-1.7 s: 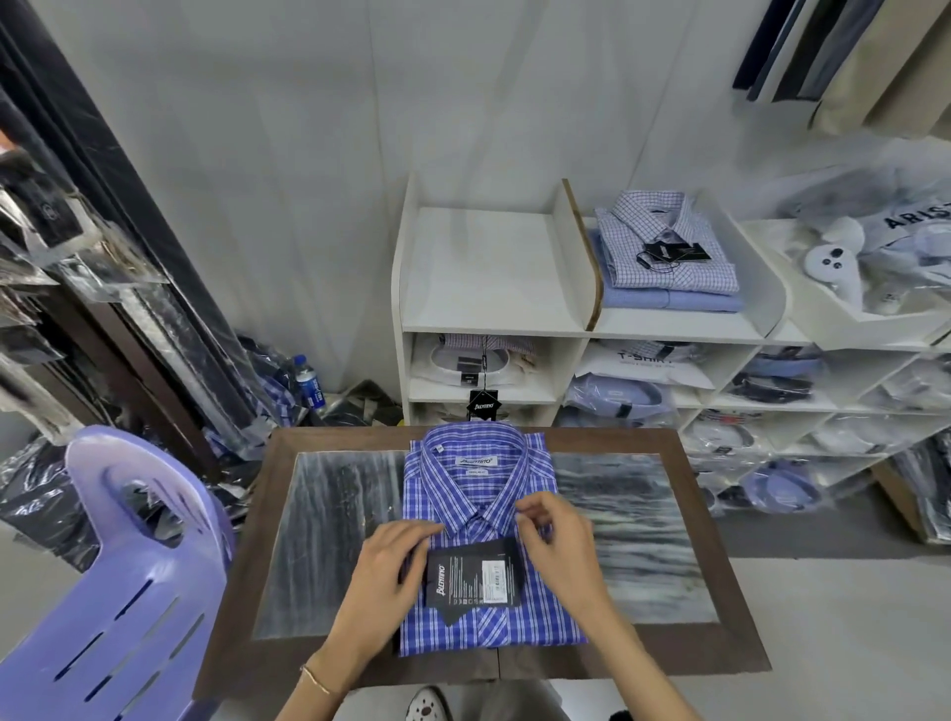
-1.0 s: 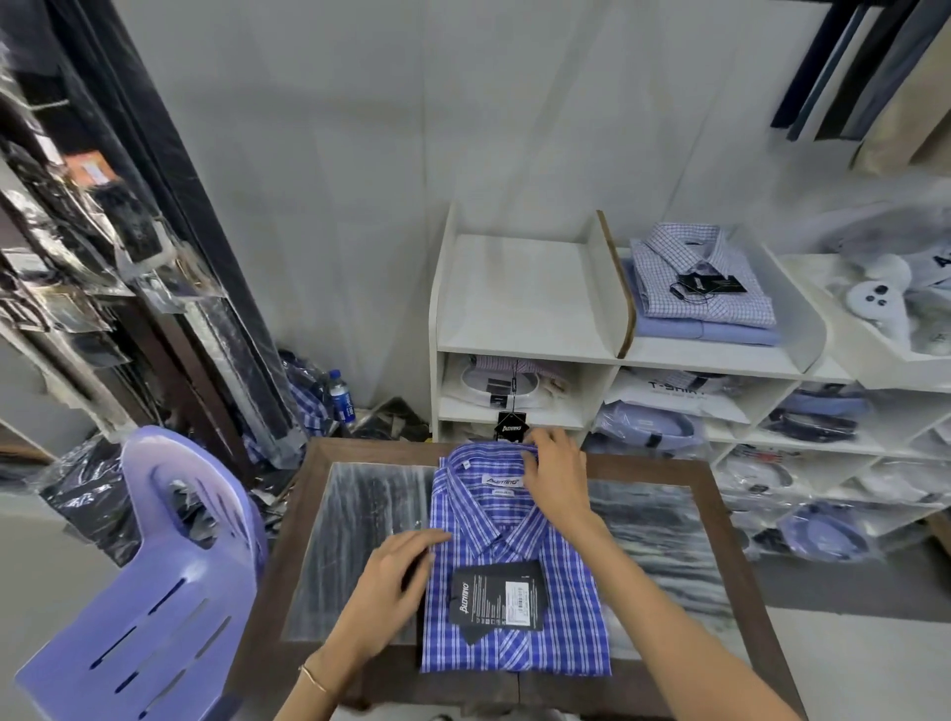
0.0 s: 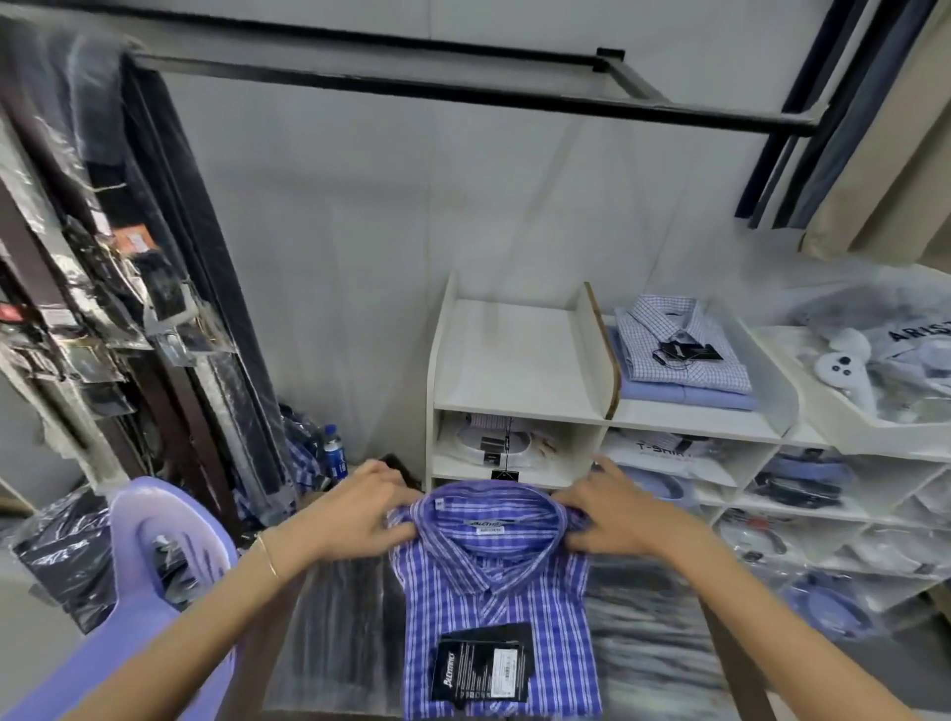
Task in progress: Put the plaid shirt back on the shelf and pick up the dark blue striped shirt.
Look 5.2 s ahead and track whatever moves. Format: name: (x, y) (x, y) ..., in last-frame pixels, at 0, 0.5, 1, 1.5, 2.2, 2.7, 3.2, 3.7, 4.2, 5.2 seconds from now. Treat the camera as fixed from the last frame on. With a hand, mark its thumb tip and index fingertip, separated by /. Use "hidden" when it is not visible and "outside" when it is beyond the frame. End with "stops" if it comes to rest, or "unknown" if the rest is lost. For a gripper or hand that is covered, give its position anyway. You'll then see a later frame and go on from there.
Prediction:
dark blue striped shirt with hang tags: (495, 607) (418, 303) outside (385, 123) (451, 507) (435, 502) (418, 514) (421, 519) (419, 514) (421, 539)
left hand: (430, 521)/(439, 511) (219, 75)/(227, 107) unknown
right hand: (552, 531)/(553, 520) (592, 122)/(608, 162) outside outside (514, 376)/(501, 398) (450, 370)/(446, 366) (397, 418)/(407, 421) (407, 409)/(411, 404) (417, 394)/(419, 394) (400, 426)/(410, 425)

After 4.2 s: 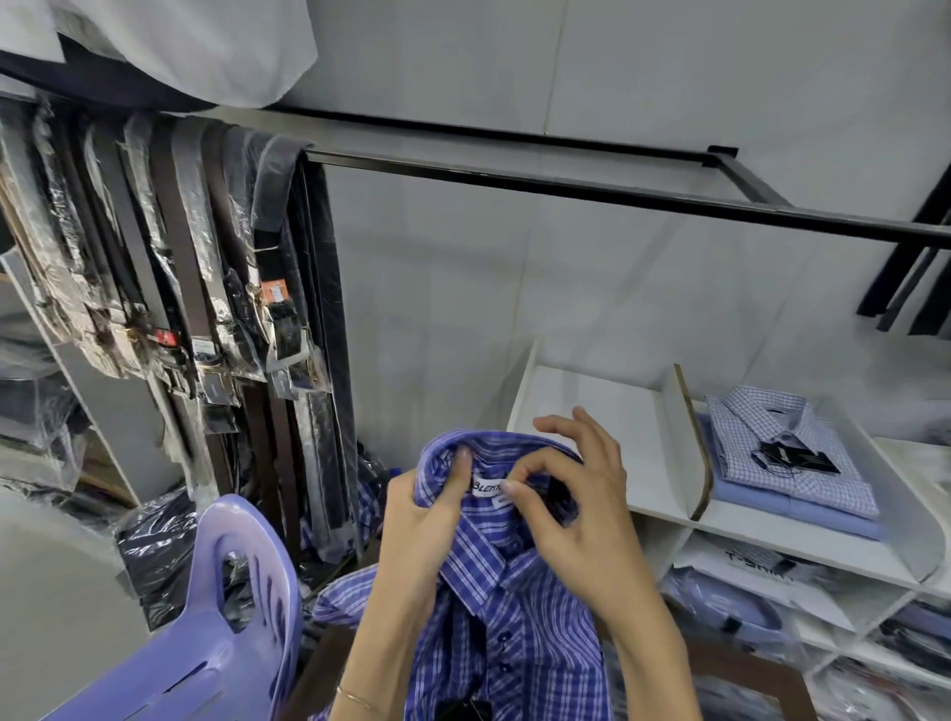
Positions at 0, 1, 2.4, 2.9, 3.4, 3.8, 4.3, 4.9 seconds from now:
dark blue striped shirt with hang tags: (498, 610) (498, 638) (493, 628) (489, 630) (482, 641) (476, 667) (489, 663) (478, 693)
left hand: (468, 443)/(490, 463) (492, 466)/(500, 472) (495, 487)/(500, 482) (478, 479)/(489, 479) (454, 466)/(463, 471) (405, 481)/(436, 464) (513, 550)/(516, 535) (451, 483)/(443, 492)
right hand: (509, 479)/(509, 477) (488, 508)/(498, 509) (514, 475)/(506, 495) (505, 487)/(501, 497) (511, 486)/(517, 446) (450, 606)/(452, 548) (505, 485)/(513, 470) (451, 588)/(470, 564)

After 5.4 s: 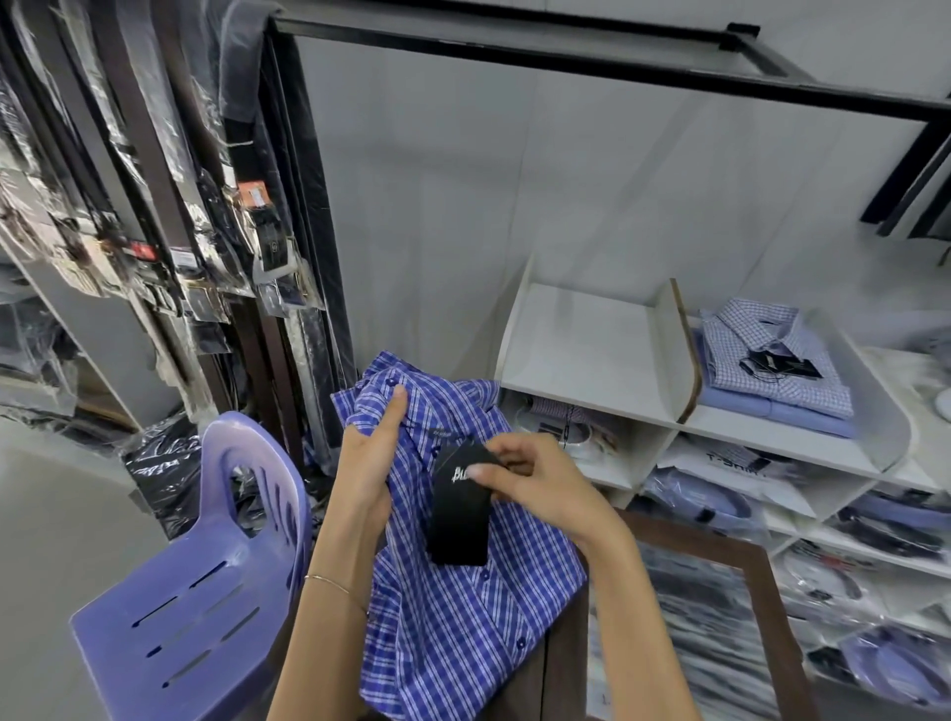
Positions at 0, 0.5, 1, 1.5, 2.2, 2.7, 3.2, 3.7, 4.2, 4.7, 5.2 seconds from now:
dark blue striped shirt with hang tags: (468, 565) (487, 526) (475, 511) (479, 510) (479, 510) (478, 515) (482, 516) (478, 514) (476, 515) (485, 532) (487, 537)
left hand: (408, 386)/(417, 395) (496, 404)/(493, 384) (481, 407)/(478, 377) (489, 412)/(471, 372) (486, 388)/(461, 367) (473, 385)/(456, 366) (473, 379)/(470, 371) (489, 388)/(473, 381) (473, 383)/(459, 381) (459, 386)/(457, 385) (452, 385)/(432, 390)
right hand: (469, 471)/(469, 473) (511, 388)/(504, 370) (471, 395)/(472, 367) (524, 377)/(496, 379) (505, 396)/(493, 371) (478, 422)/(474, 382) (518, 415)/(509, 382) (493, 416)/(497, 386) (525, 397)/(519, 388) (559, 366)/(571, 442) (573, 369)/(586, 444)

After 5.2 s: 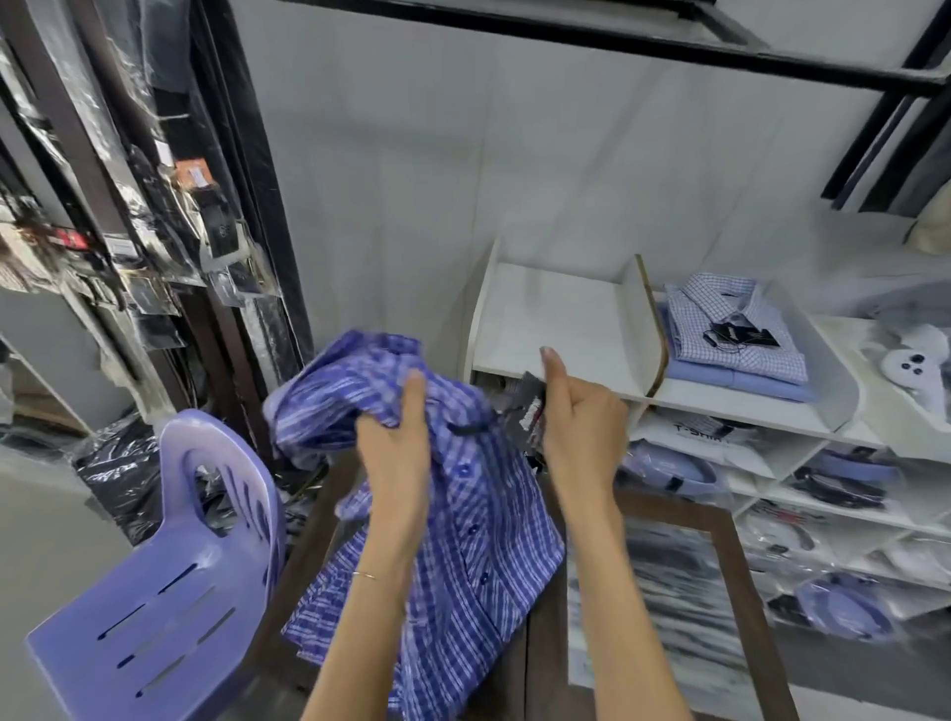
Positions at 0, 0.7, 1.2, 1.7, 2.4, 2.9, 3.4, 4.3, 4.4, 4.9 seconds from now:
dark blue striped shirt with hang tags: (464, 523) (472, 543) (464, 548) (453, 529) (462, 522) stops
left hand: (420, 370)/(400, 377) (464, 387)/(457, 383) (504, 426)/(494, 406) (436, 379)/(411, 371) (446, 374)/(423, 373) (448, 373)/(423, 370) (447, 370)/(417, 364) (444, 369)/(415, 361) stops
right hand: (543, 349)/(559, 424) (529, 355)/(548, 429) (554, 341)/(550, 412) (497, 375)/(488, 383) (501, 374)/(497, 383) (504, 370)/(504, 382) (504, 372)/(502, 381) (481, 383)/(493, 392) (483, 381)/(490, 391) (487, 387)/(487, 400)

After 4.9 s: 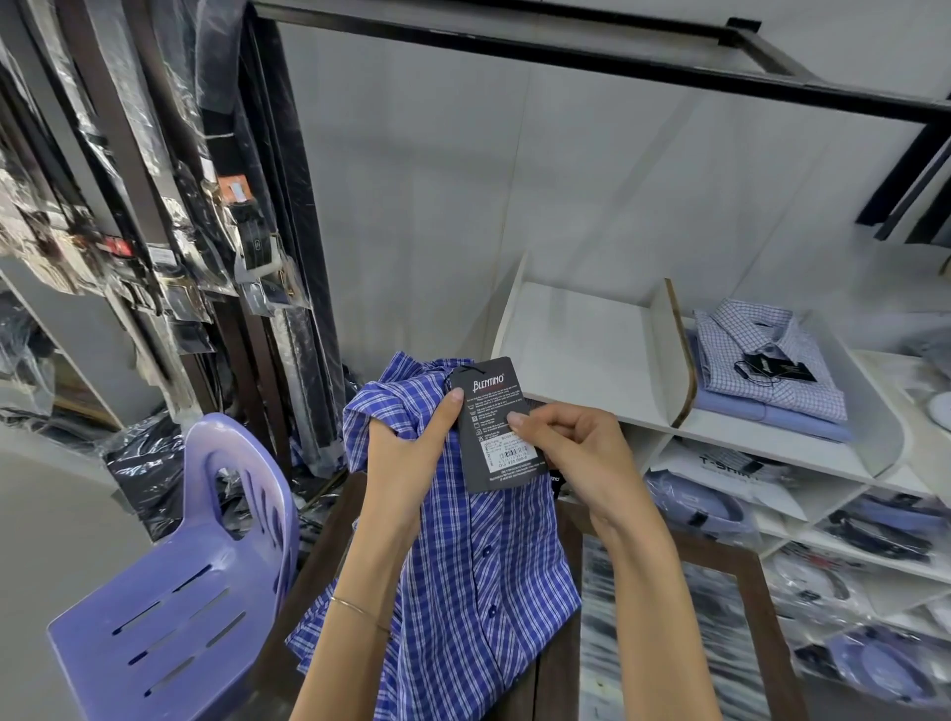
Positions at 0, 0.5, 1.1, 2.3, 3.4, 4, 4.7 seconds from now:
dark blue striped shirt with hang tags: (473, 550) (471, 545) (466, 544) (477, 524) outside outside hidden
left hand: (460, 394)/(433, 388) (464, 384)/(451, 381) (443, 388)/(445, 382) (448, 409)/(487, 403) (862, 216)/(817, 248) outside unknown
right hand: (508, 415)/(508, 430) (510, 418)/(541, 363) (459, 464)/(482, 459) (561, 413)/(530, 422) outside unknown

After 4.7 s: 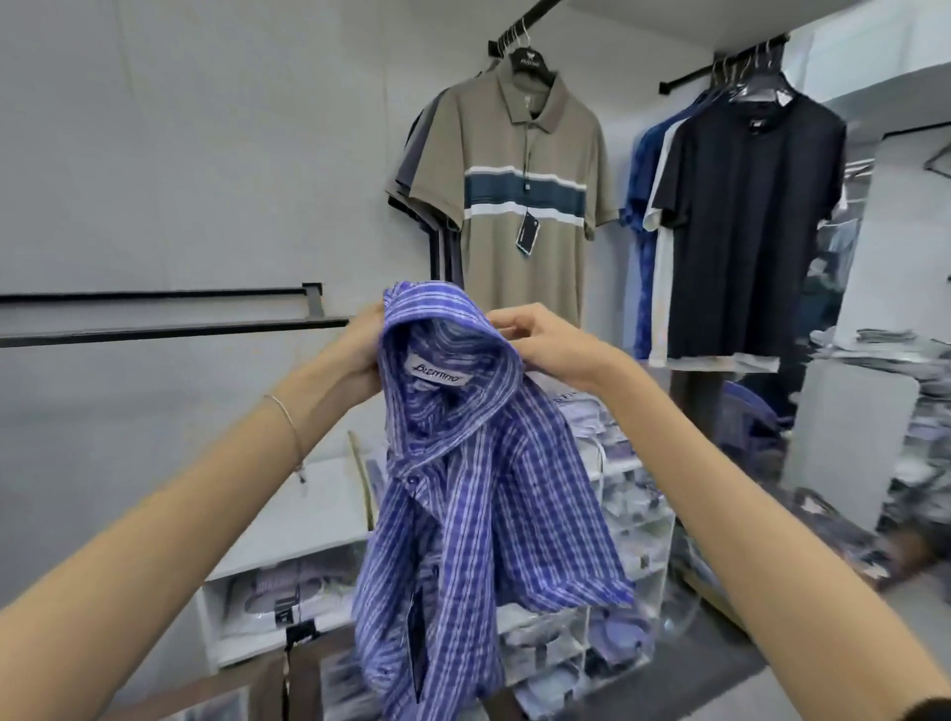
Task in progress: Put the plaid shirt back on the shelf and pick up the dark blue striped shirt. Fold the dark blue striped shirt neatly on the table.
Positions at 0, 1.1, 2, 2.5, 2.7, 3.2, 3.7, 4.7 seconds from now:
dark blue striped shirt with hang tags: (468, 498) (585, 691) outside outside outside outside outside outside
left hand: (426, 311)/(443, 321) (550, 494)/(550, 504) (262, 705)/(264, 689) (180, 693)/(174, 712) (179, 594)/(167, 603) (171, 641)/(173, 645) (314, 715)/(321, 698) outside
right hand: (479, 355)/(463, 348) (550, 500)/(561, 482) (447, 701)/(450, 697) (389, 626)/(393, 630) (364, 560)/(370, 560) (359, 598)/(368, 596) outside/(320, 663) (376, 704)/(379, 675)

